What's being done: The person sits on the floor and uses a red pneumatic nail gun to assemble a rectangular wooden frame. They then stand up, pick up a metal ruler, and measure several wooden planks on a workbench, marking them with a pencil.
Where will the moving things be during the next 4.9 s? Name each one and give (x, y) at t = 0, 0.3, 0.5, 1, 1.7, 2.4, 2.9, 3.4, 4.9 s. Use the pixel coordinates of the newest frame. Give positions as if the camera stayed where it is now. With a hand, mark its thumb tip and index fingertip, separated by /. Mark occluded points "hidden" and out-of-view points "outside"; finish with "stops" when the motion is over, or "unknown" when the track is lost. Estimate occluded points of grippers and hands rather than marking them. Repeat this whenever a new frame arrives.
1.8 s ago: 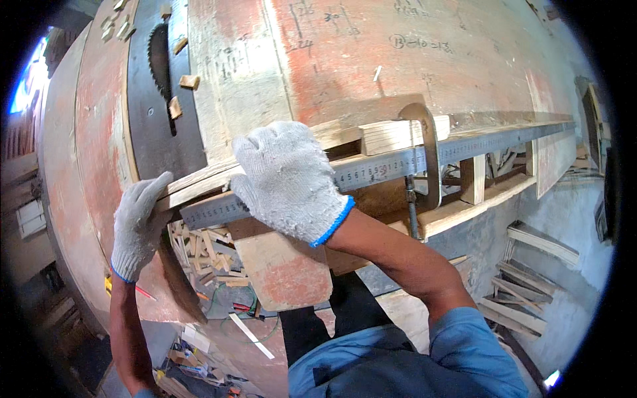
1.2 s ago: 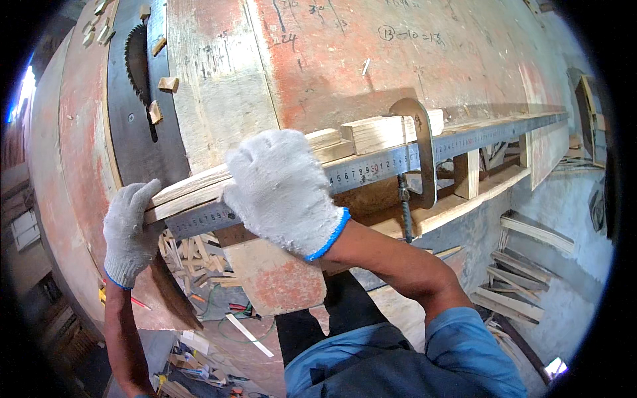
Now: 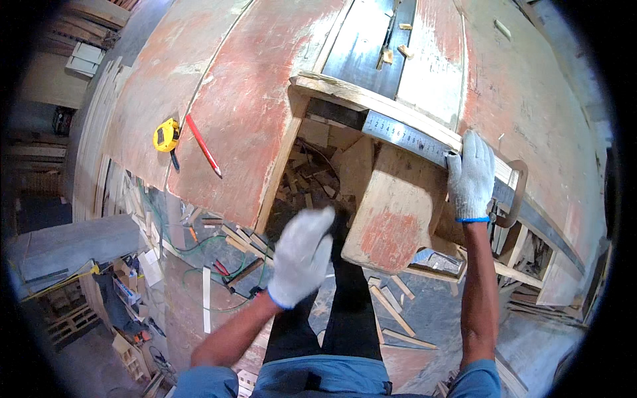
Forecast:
pair of wooden strips: (388, 109) (390, 103) (402, 101) (398, 88) (398, 81) (415, 67) (427, 103) (419, 129) (334, 348)
pair of short wooden offcuts: hidden hidden hidden hidden hidden hidden (290, 82) (293, 86) (281, 107)
sliding saw fence with metal ruler and clamped stop: (443, 156) (443, 156) (443, 156) (443, 156) (457, 125) (458, 104) (452, 130) (452, 167) (456, 152)
left hand: (329, 242)/(330, 214) (371, 253)/(370, 239) (370, 231)/(379, 216) (360, 225)/(370, 218) (315, 58)/(318, 16) (317, 56)/(315, 41) (275, 95)/(271, 73) (274, 102)/(271, 80) (262, 129)/(263, 102)
right hand: (453, 155)/(468, 135) (458, 151)/(471, 131) (466, 147)/(471, 129) (468, 130)/(470, 123) (468, 112)/(469, 107) (462, 87)/(464, 95) (457, 109)/(465, 123) (449, 130)/(455, 132) (339, 350)/(330, 358)

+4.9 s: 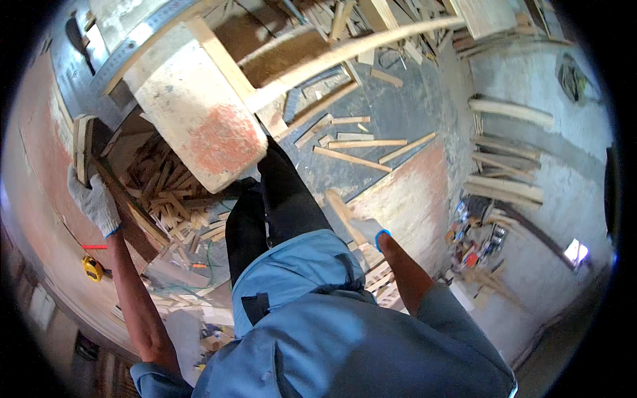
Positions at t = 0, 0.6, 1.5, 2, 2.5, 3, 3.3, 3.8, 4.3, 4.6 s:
pair of wooden strips: (347, 219) (325, 223) hidden hidden hidden hidden hidden hidden hidden hidden
pair of short wooden offcuts: (83, 149) (81, 141) (100, 144) (185, 183) (240, 216) hidden hidden hidden hidden hidden
light scrap wood stick: hidden hidden hidden hidden hidden (113, 157) (113, 157) (113, 157) (112, 163) (120, 212)
left hand: (91, 174)/(73, 164) (87, 162)/(72, 157) (110, 172)/(97, 167) (199, 203)/(208, 199) (210, 211)/(215, 204) (190, 213)/(193, 212) (147, 203)/(153, 197) (132, 158)/(141, 147) (123, 162)/(130, 156) (132, 209)/(133, 210)
right hand: (350, 217)/(356, 229) (325, 236)/(330, 238) (329, 191)/(332, 190) (199, 178)/(197, 169) (60, 250)/(57, 244) (55, 266)/(53, 266) unknown

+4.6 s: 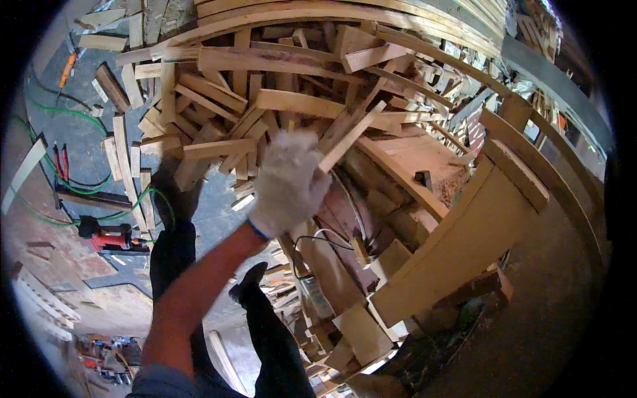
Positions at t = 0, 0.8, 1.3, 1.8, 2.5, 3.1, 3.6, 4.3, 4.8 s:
light scrap wood stick: (351, 137) (348, 195) (288, 231) (300, 239) (174, 297) (221, 360) (386, 147) (386, 147) hidden
scrap wood stick with dark edge: (303, 103) (320, 192) (256, 235) (247, 237) (189, 340) outside (308, 285) (213, 318) (200, 395)
left hand: (325, 173)/(317, 159) (291, 248)/(289, 233) (251, 305)/(249, 296) (266, 318)/(268, 300) (168, 380)/(156, 383) outside (280, 283)/(275, 260) (163, 296)/(186, 291) outside

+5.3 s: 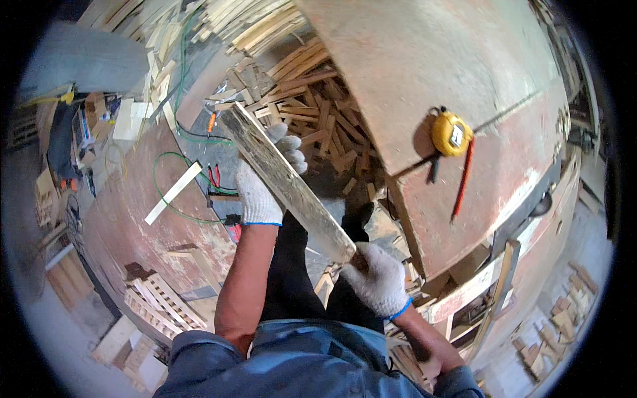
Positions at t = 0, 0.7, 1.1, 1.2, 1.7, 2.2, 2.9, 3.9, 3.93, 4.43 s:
scrap wood stick with dark edge: (290, 184) (312, 193) (300, 188) (294, 193) (358, 136) hidden hidden hidden hidden hidden
left hand: (241, 140)/(278, 127) (318, 195)/(321, 170) (293, 184)/(301, 170) (278, 175)/(288, 170) (291, 223)/(297, 225) (350, 269)/(357, 270) (344, 254)/(351, 248) (219, 205)/(228, 210) (218, 203)/(227, 208) (210, 119)/(213, 125)
right hand: (342, 267)/(353, 252) (352, 248)/(353, 236) (334, 241)/(340, 227) (321, 245)/(328, 238) (359, 187)/(355, 187) (343, 242)/(341, 240) (345, 229)/(344, 227) outside outside outside

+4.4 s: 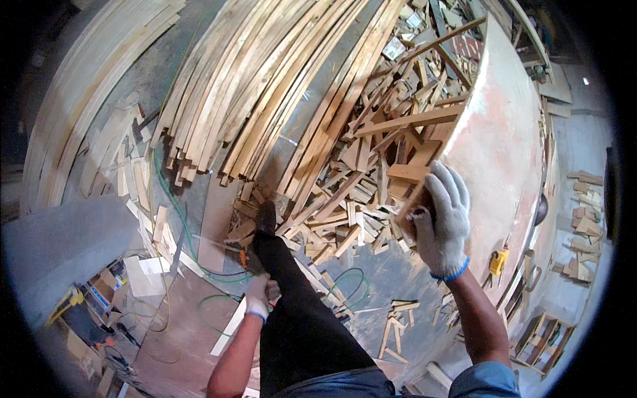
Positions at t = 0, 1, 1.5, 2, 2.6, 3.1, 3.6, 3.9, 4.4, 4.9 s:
long wooden plank: (333, 99) (333, 99) (333, 94) (340, 81) (351, 119) (392, 118) (408, 146) (473, 169) (501, 218) (504, 243)
left hand: (265, 276)/(269, 279) (291, 186)/(282, 184) (291, 186)/(284, 188) (284, 206)/(280, 215) (245, 253)/(322, 284) (289, 362)/(266, 346) (313, 384)/(290, 370) (385, 383)/(362, 364) (370, 372)/(368, 357) (403, 346)/(399, 332)
right hand: (420, 208)/(429, 177) (426, 201)/(429, 182) (421, 209)/(423, 191) (419, 228)/(429, 204) (423, 211)/(435, 183) (291, 248)/(281, 249) (309, 293)/(308, 285) (420, 309)/(412, 309) (466, 365)/(457, 362) (489, 357)/(478, 358)

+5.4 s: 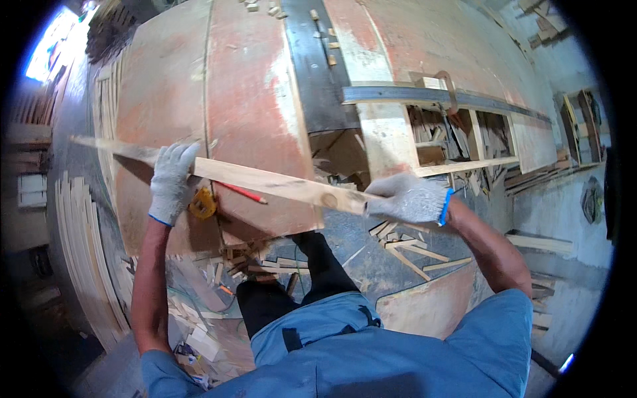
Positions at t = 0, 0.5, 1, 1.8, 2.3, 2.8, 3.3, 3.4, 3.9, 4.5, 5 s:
sliding saw fence with metal ruler and clamped stop: (413, 96) (413, 96) (413, 96) (406, 92) (398, 94) (390, 78) (383, 65) (382, 66) (390, 67) (387, 65) (398, 80)
long wooden plank: (224, 172) (241, 109) (241, 99) (271, 92) (265, 91) (263, 71) (222, 83) (217, 100) (215, 134) (236, 121) (257, 92)
short wooden piece with a knot: hidden hidden hidden hidden hidden hidden (361, 56) (360, 58) (414, 113) hidden hidden
left hand: (197, 175)/(196, 144) (214, 130)/(211, 104) (223, 112)/(218, 93) (227, 119)/(232, 97) (231, 112)/(232, 90) (226, 94)/(228, 75) (219, 93)/(222, 71) (213, 111)/(218, 84) (225, 147)/(233, 124) (247, 137)/(254, 106) (277, 102)/(273, 77)
right hand: (369, 209)/(373, 205) (401, 102)/(406, 96) (380, 79)/(383, 82) (389, 84)/(396, 85) (393, 81)/(397, 84) (386, 65)/(390, 67) (378, 50)/(384, 56) (375, 52)/(382, 57) (419, 86)/(431, 97) (384, 58)/(391, 65) (387, 60)/(387, 57)

